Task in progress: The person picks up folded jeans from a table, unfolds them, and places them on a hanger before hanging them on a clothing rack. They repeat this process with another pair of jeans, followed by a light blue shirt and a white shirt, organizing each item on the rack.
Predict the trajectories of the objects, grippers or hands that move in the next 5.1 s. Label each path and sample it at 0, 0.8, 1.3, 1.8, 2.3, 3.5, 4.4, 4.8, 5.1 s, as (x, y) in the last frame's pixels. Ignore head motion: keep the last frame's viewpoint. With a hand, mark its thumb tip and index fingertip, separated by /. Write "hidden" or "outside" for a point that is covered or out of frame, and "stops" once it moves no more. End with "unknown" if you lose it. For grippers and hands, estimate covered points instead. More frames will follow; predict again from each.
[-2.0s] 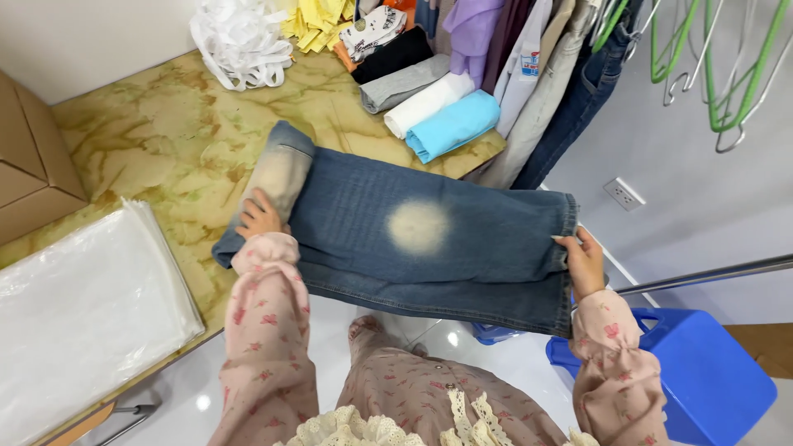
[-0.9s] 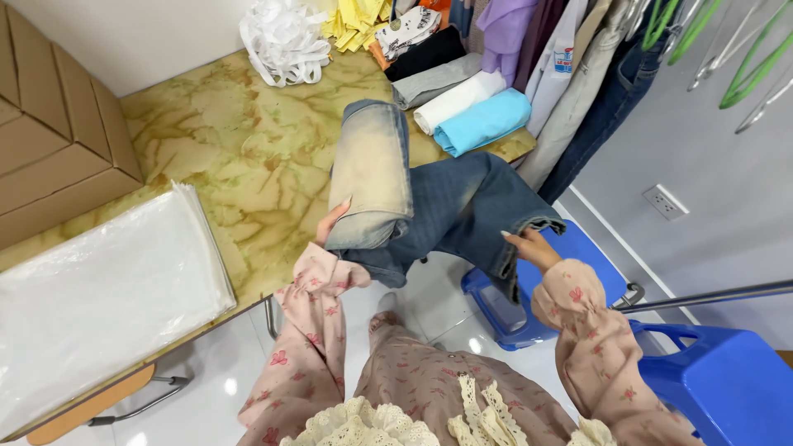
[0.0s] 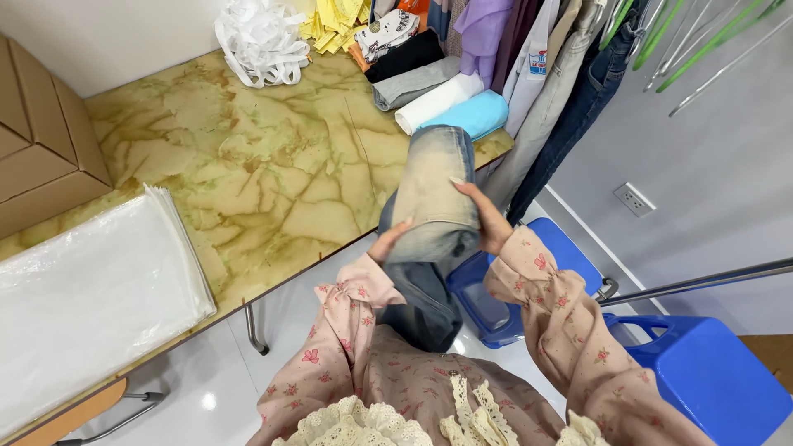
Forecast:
faded blue jeans: (428, 217) (438, 194) (438, 238) (464, 244) (435, 225) (447, 238) (467, 212) (459, 173) (454, 162)
left hand: (425, 222)/(425, 234) (441, 232)/(404, 182) (392, 205)/(390, 200) (420, 203)/(420, 203) (466, 205)/(439, 190) (321, 147)/(320, 153) (367, 111)/(369, 106) (382, 87)/(386, 81) (384, 75)/(385, 77)
right hand: (457, 179)/(442, 200) (457, 191)/(468, 176) (486, 195)/(516, 143) (504, 184)/(512, 170) (456, 189)/(487, 172) (626, 189)/(621, 185) (644, 156)/(635, 155) (628, 101)/(622, 94) (624, 90)/(616, 91)

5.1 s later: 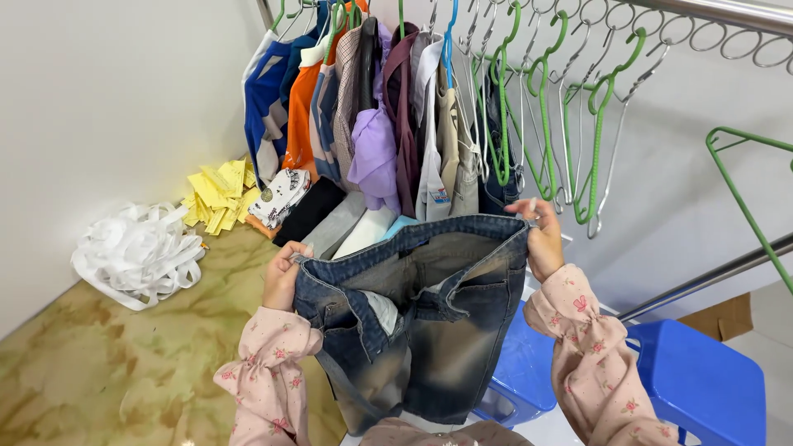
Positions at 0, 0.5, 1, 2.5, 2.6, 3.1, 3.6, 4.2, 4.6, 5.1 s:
faded blue jeans: (415, 316) (412, 310) (410, 310) outside outside outside outside outside (428, 443) outside
silver wire hanger: (520, 124) (520, 124) (522, 110) (430, 342) (422, 358) (411, 382) (412, 380) (441, 371) (418, 340) (448, 357)
left hand: (307, 253)/(308, 253) (311, 249)/(311, 251) (302, 262)/(304, 256) (313, 393)/(239, 375) (316, 398)/(230, 379) (273, 397)/(257, 390) (266, 385)/(259, 382) (235, 414)/(257, 394) (237, 398)/(236, 408) outside
right hand: (532, 201)/(524, 199) (501, 182)/(494, 180) (512, 168)/(497, 181) (623, 340)/(607, 368) (620, 340)/(603, 367) (598, 439)/outside (584, 432)/(604, 431) (582, 391)/(553, 377) (543, 347)/(525, 335) (540, 311)/(522, 299)

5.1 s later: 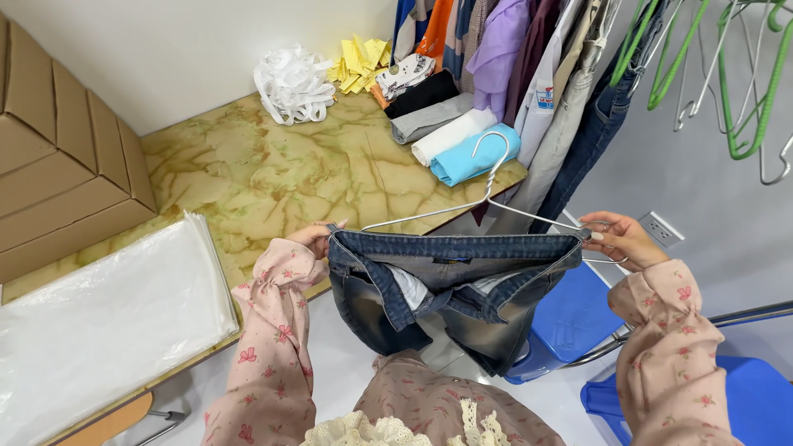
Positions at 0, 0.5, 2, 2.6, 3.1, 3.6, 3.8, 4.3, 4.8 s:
faded blue jeans: (446, 295) (448, 297) (420, 325) (379, 354) (485, 268) (544, 223) (556, 221) (545, 220) (543, 222)
silver wire hanger: (483, 213) (463, 213) (508, 244) (438, 236) (564, 189) (619, 146) (635, 142) (614, 140) (621, 130)
left hand: (335, 261)/(338, 232) (343, 229)/(343, 231) (362, 195)/(366, 190) (445, 246)/(447, 254) (557, 215)/(546, 230) (554, 99)/(550, 93) (590, 98)/(582, 110) (588, 91)/(578, 88) (590, 88)/(589, 94)
right hand: (592, 232)/(579, 219) (560, 236)/(556, 235) (506, 185)/(510, 212) (458, 176)/(446, 169) (565, 168)/(562, 156) (618, 135)/(608, 111) (633, 133)/(625, 109) (610, 137)/(607, 114) (618, 124)/(617, 101)

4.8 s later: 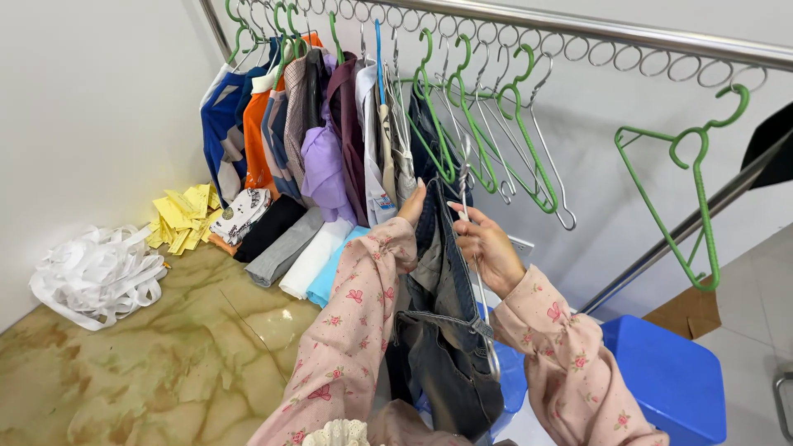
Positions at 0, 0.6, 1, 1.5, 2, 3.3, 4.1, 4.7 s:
faded blue jeans: (446, 316) (429, 270) (427, 235) (419, 231) (415, 244) (422, 243) (431, 232) (416, 212)
silver wire hanger: (467, 229) (431, 152) (431, 125) (422, 92) (420, 107) (419, 113) (418, 100) (418, 100)
left hand: (422, 180)/(423, 180) (432, 142)/(434, 145) (423, 131)/(434, 144) (444, 147)/(439, 147) (428, 147)/(426, 152) (435, 151)/(429, 154) (426, 169)/(423, 161) (343, 190)/(344, 184)
right hand: (462, 226)/(452, 205) (428, 157)/(426, 143) (430, 119)/(426, 107) (419, 91)/(413, 82) (420, 116)/(433, 104) (449, 147)/(436, 124) (424, 138)/(423, 116) (442, 147)/(443, 132)

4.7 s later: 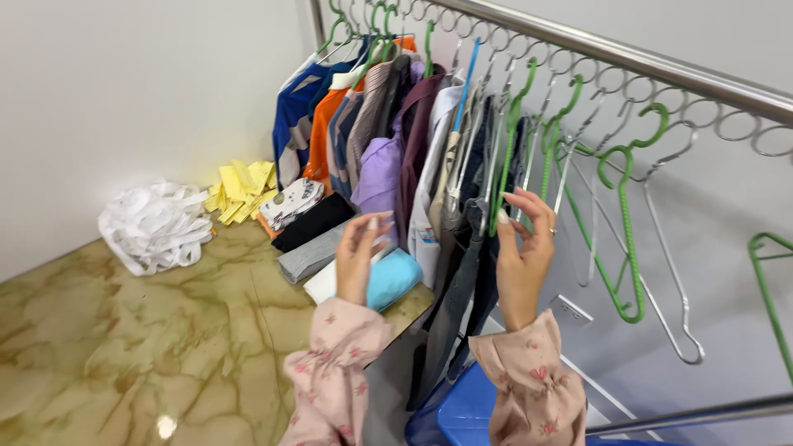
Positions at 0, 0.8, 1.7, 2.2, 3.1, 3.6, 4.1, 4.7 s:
light blue polo shirt: (390, 279) (390, 279) (380, 293) (380, 307) (482, 365) (510, 387) (448, 377) (451, 384)
left hand: (374, 224)/(378, 216) (238, 293)/(249, 290) (260, 292)/(267, 291) (379, 310)/(375, 307) (432, 344)/(422, 339) (439, 376)/(421, 366) (441, 346)/(438, 352) (446, 354)/(444, 354)
right hand: (502, 214)/(510, 196) (311, 278)/(314, 269) (368, 291)/(404, 295) (394, 320)/(420, 289) (534, 335)/(526, 329) (551, 353)/(550, 339) (506, 374)/(521, 350) (448, 375)/(459, 363)

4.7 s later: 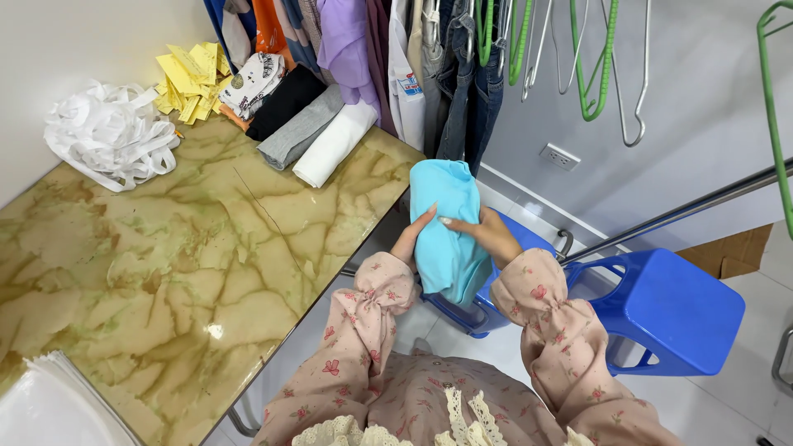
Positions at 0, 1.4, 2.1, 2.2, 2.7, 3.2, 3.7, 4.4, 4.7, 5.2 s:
light blue polo shirt: (446, 229) (389, 225) (394, 224) (390, 224) (429, 210) (434, 188) (405, 130) (404, 126) (420, 163) (416, 249)
green plastic hanger: (484, 33) (484, 33) (484, 33) (484, 33) (484, 33) (484, 33) outside outside outside (532, 156)
left hand: (437, 202)/(437, 209) (383, 221)/(373, 209) (381, 208)/(378, 200) (380, 198)/(379, 189) (378, 169)/(366, 158) (413, 128)/(401, 145) (362, 41)/(347, 64) (352, 42)/(346, 61) (372, 92)/(371, 101) (431, 194)/(421, 194)
right hand: (441, 220)/(451, 211) (408, 195)/(401, 197) (389, 225)/(390, 193) (409, 213)/(400, 199) (490, 147)/(487, 150) (477, 114)/(487, 75) (487, 33)/(504, 3) (498, 20)/(501, 31) (524, 103)/(520, 122) (549, 165)/(525, 171)

